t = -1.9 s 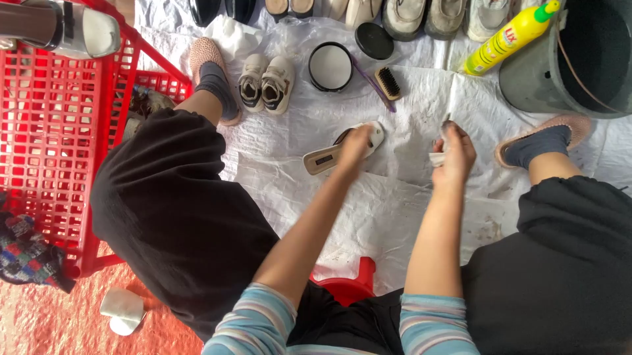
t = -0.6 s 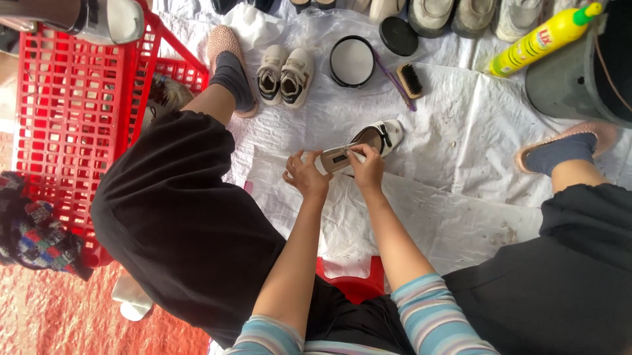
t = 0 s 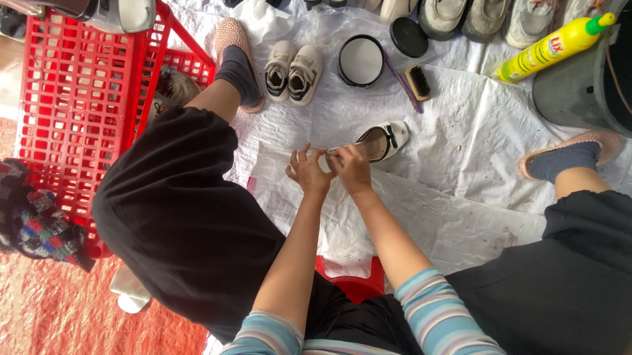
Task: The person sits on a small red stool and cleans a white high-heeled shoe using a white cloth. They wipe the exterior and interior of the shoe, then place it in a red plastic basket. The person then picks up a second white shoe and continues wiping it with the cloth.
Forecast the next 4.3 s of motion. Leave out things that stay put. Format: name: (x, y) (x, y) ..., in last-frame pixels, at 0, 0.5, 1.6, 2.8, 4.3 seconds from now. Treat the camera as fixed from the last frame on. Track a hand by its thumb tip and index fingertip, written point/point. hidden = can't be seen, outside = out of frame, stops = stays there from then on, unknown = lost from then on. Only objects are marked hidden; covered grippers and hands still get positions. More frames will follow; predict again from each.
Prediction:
white high-heeled mule with black bow: (368, 147) (367, 147) (385, 131) (430, 124) (431, 128)
white cleaning cloth: (336, 158) (357, 168) (466, 137) (433, 142) (427, 144)
left hand: (336, 175)/(326, 153) (307, 162)/(308, 144) (361, 157)/(360, 132) (398, 166)/(397, 142) (398, 165)/(398, 145)
right hand: (331, 158)/(334, 156) (356, 163)/(358, 163) (459, 132)/(471, 125) (428, 153)/(428, 140) (421, 157)/(422, 142)

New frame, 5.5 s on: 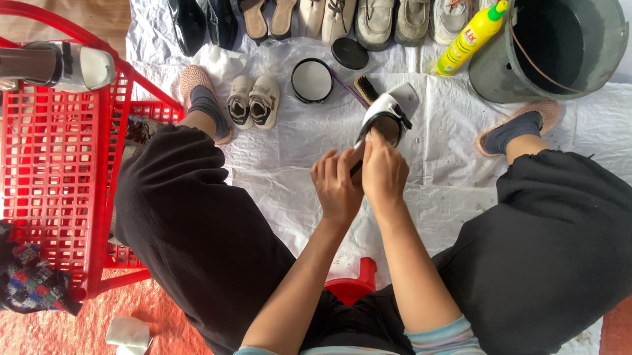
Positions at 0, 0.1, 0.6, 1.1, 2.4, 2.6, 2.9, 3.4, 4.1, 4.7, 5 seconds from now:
white high-heeled mule with black bow: (379, 128) (376, 126) (374, 124) (371, 127) (369, 133) (383, 138) (391, 142) (396, 129) (383, 120) (377, 116) (375, 114)
white cleaning cloth: (373, 135) (380, 139) (380, 139) (366, 143) (431, 103) (448, 108) (452, 107) (455, 90) (486, 62) (447, 77) (439, 88)
left hand: (362, 162)/(350, 150) (360, 159)/(346, 147) (353, 163)/(344, 145) (352, 164)/(344, 148) (347, 175)/(332, 141) (355, 177)/(346, 143) (362, 178)/(354, 139) (362, 173)/(361, 133) (351, 168)/(341, 138) (347, 164)/(334, 136) (346, 162)/(333, 135)
right hand: (368, 137)/(371, 132) (373, 147)/(380, 136) (374, 146)/(380, 140) (367, 145)/(365, 146) (428, 115)/(407, 105) (438, 121)/(425, 109) (441, 124)/(431, 116) (441, 107)/(434, 89) (470, 69)/(467, 54) (437, 86)/(425, 71) (433, 98)/(418, 85)

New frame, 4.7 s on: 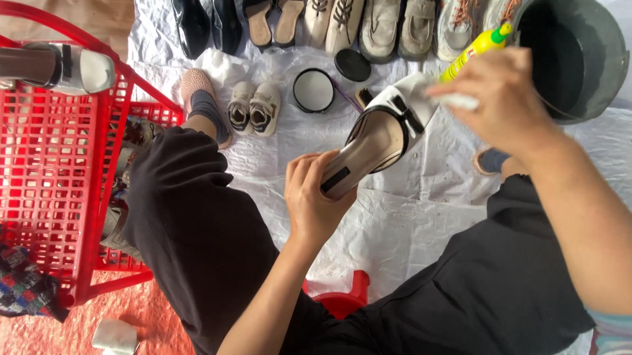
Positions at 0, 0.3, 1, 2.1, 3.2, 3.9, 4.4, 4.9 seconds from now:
white high-heeled mule with black bow: (380, 136) (378, 133) (383, 140) (371, 130) (325, 102) outside (11, 172) (24, 187)
white high-heeled mule with black bow: (51, 67) (51, 67) (51, 67) (51, 67) (51, 67) (51, 67) (51, 67) (72, 66)
white cleaning cloth: (452, 100) (443, 110) (438, 99) (438, 98) (444, 87) (462, 91) (460, 95) (463, 103)
left hand: (348, 181)/(336, 154) (347, 179)/(336, 152) (353, 183)/(342, 154) (359, 179)/(344, 157) (321, 161)/(289, 134) (31, 174)/(1, 187) (22, 166)/outside (71, 46)/(35, 42)
right hand: (442, 107)/(430, 92) (437, 119)/(423, 105) (426, 107)/(418, 92) (423, 104)/(417, 85) (438, 91)/(432, 76) (446, 93)/(472, 93) (451, 98)/(472, 95) (451, 110)/(478, 103)

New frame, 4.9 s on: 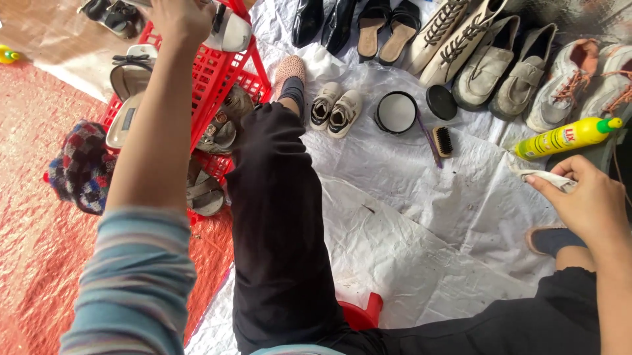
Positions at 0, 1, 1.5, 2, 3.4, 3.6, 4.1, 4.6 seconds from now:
white high-heeled mule with black bow: (212, 24) (393, 194) (409, 211) stops
white cleaning cloth: (545, 177) (614, 190) (582, 211) (510, 215) (438, 172) (438, 177) (441, 169) (443, 184)
left hand: (213, 6)/outside (410, 194)/(397, 188) (476, 293)/(461, 275) (503, 227)/(503, 250) (440, 190)/(433, 185) (434, 184)/(431, 183) (437, 192)/(436, 183) (444, 199)/(436, 182)
right hand: (530, 180)/(560, 183) (594, 186)/outside (596, 216)/(588, 209) (504, 219)/(521, 225) (444, 182)/(448, 183) (445, 184)/(448, 187) (437, 179)/(444, 185) (451, 187)/(446, 190)

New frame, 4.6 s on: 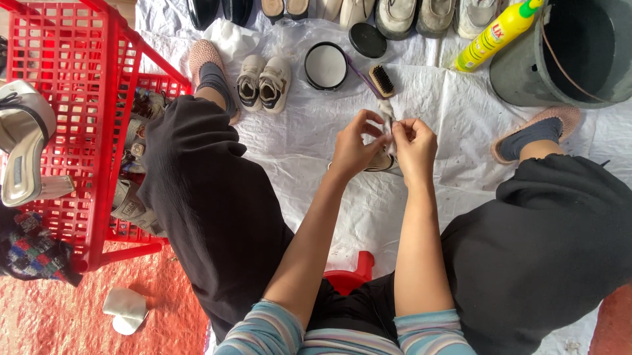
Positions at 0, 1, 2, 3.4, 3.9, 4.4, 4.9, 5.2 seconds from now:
white high-heeled mule with black bow: (27, 144) (27, 144) (27, 144) (27, 144) outside (275, 28) (365, 54) (365, 57)
white cleaning cloth: (387, 124) (387, 131) (395, 126) (398, 118) (399, 108) (438, 85) (394, 106) (385, 114)
left hand: (391, 138)/(379, 124) (380, 127)/(366, 121) (362, 120)/(359, 120) (14, 147)/outside (39, 155)/(24, 164) (259, 28)/(285, 34) (383, 68)/(380, 86) (376, 86)/(374, 101)
right hand: (396, 124)/(393, 129) (398, 126)/(397, 128) (423, 122)/(422, 126) (400, 110)/(398, 112) (401, 105)/(404, 105) (438, 83)/(447, 77) (408, 129)/(394, 101) (401, 127)/(383, 107)

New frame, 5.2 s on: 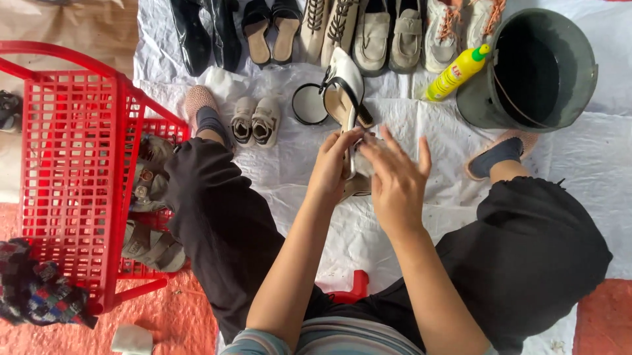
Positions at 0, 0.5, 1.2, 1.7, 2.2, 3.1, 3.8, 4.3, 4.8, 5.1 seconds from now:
white high-heeled mule with black bow: (346, 106) (346, 141) (357, 141) (347, 139) (336, 121) (372, 119) (375, 120) (367, 122) (382, 126) (380, 123)
white cleaning cloth: (365, 156) (373, 137) (383, 136) (416, 158) (364, 183) (363, 137) (343, 167) (382, 158) (383, 128) (379, 137)
left hand: (356, 132)/(356, 141) (345, 136)/(362, 147) (353, 132)/(372, 140) (342, 128)/(361, 137) (356, 137)/(351, 138) (345, 137)/(368, 140) (330, 136)/(364, 144) (336, 132)/(365, 150) (359, 143)/(371, 162) (358, 143)/(371, 164)
right hand: (379, 166)/(363, 151) (386, 158)/(374, 142) (386, 161)/(375, 146) (420, 153)/(427, 144) (364, 175)/(365, 170) (382, 154)/(369, 138) (373, 169)/(361, 164) (405, 174)/(394, 165) (406, 144)/(394, 127) (407, 151)/(396, 134)

